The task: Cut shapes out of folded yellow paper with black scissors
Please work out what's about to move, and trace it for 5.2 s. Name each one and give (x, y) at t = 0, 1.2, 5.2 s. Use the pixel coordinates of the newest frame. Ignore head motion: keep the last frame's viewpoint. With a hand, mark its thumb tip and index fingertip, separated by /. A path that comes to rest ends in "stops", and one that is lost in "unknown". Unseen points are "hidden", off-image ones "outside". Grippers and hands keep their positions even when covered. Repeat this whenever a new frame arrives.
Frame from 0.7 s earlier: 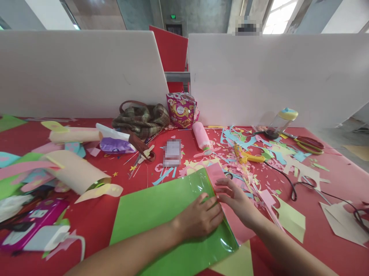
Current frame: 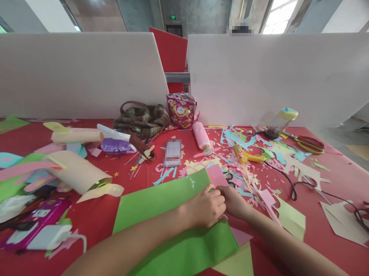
green paper pack in plastic sleeve: (164, 215) (170, 215) (82, 171)
left hand: (227, 219)/(220, 211) (217, 215)/(216, 211) unknown
right hand: (220, 202)/(215, 201) (217, 202)/(208, 191) (228, 191)/(224, 191)

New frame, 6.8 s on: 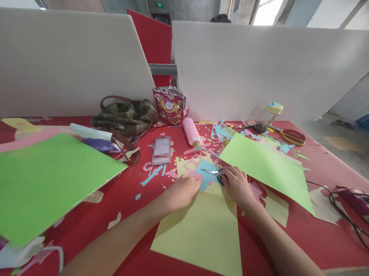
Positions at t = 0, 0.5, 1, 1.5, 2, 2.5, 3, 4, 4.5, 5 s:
yellow paper sheet: (199, 232) (203, 233) (194, 224) (188, 224) (176, 207) (190, 227) (203, 211) (201, 201) (185, 202) (195, 180)
left hand: (191, 189)/(197, 193) (196, 198)/(202, 203) (188, 190)/(193, 195) (194, 197)/(198, 202) (185, 182)/(186, 193) (199, 195)/(198, 204) (190, 180)/(187, 192) (183, 173)/(187, 175) (177, 180)/(187, 184) (183, 164)/(182, 170)
right hand: (225, 178)/(220, 177) (211, 195)/(208, 200) (214, 194)/(211, 199) (215, 195)/(212, 200) (225, 182)/(223, 185) (211, 194)/(208, 200) (221, 184)/(219, 188) (225, 181)/(223, 185) (229, 181)/(225, 185) (227, 174)/(226, 168)

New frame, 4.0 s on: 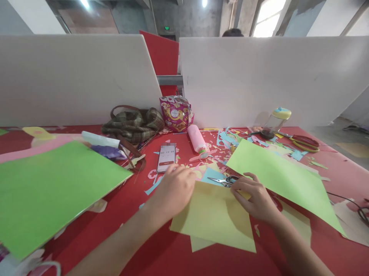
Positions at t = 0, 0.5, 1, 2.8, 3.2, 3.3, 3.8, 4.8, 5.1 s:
yellow paper sheet: (212, 213) (195, 214) (206, 189) (218, 181) (210, 222) (210, 226) (204, 235) (201, 237) (200, 238)
left hand: (190, 181)/(194, 184) (184, 188)/(194, 193) (190, 171)/(190, 177) (177, 166)/(169, 157) (160, 189)/(157, 176) (169, 197)/(170, 184) (196, 218)/(197, 202) (195, 212)/(198, 198) (194, 210)/(198, 199)
right hand: (235, 191)/(233, 195) (239, 190)/(236, 195) (237, 182)/(235, 176) (262, 170)/(264, 178) (247, 191)/(258, 200) (246, 195)/(255, 203) (238, 193)/(240, 197) (240, 192)/(244, 203) (242, 197)/(245, 208)

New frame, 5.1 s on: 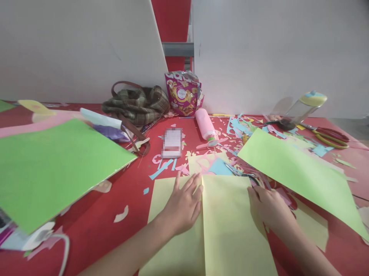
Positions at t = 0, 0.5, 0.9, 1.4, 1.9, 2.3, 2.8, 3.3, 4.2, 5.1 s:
yellow paper sheet: (204, 226) (207, 223) (207, 216) (208, 218) (207, 216) (226, 192) (226, 193) (229, 192) (260, 211) (236, 195)
yellow paper half sheet: hidden hidden hidden hidden hidden (174, 217) (175, 216) (174, 215) (173, 218) (175, 226)
left hand: (200, 200)/(204, 189) (200, 199)/(203, 186) (205, 211)/(199, 177) unknown
right hand: (252, 191)/(255, 203) (251, 187)/(260, 200) (248, 182)/(253, 194) (249, 185)/(253, 195) (251, 186)/(255, 195) (250, 188)/(250, 184) (253, 191)/(257, 192) (255, 190)/(262, 193) (300, 218)/(294, 218) (275, 177)/(270, 174)

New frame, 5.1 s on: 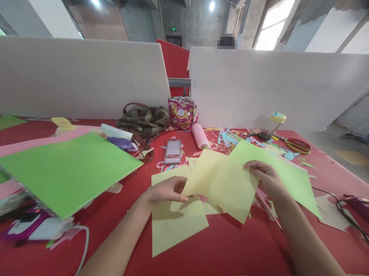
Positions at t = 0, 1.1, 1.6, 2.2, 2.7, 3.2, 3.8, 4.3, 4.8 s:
yellow paper sheet: (222, 182) (216, 177) (217, 180) (218, 197) (195, 168) (196, 166) (188, 159) (184, 153) (185, 144)
black scissors: hidden hidden hidden hidden (225, 173) (229, 178) (229, 178) (232, 175) (221, 185)
left hand: (190, 201)/(195, 189) (196, 186)/(192, 170) (195, 188)/(188, 171) (195, 186)/(189, 165) (180, 176)/(184, 169) (179, 177)/(184, 168) (175, 173)/(177, 163) (176, 171)/(175, 160) (183, 169)/(178, 153)
right hand: (248, 170)/(245, 169) (235, 173)/(222, 170) (244, 171)/(223, 174) (225, 180)/(222, 178) (228, 178)/(226, 179) (236, 180)/(230, 178) (233, 181)/(238, 182) (233, 175)/(231, 177) (229, 187)/(220, 188)

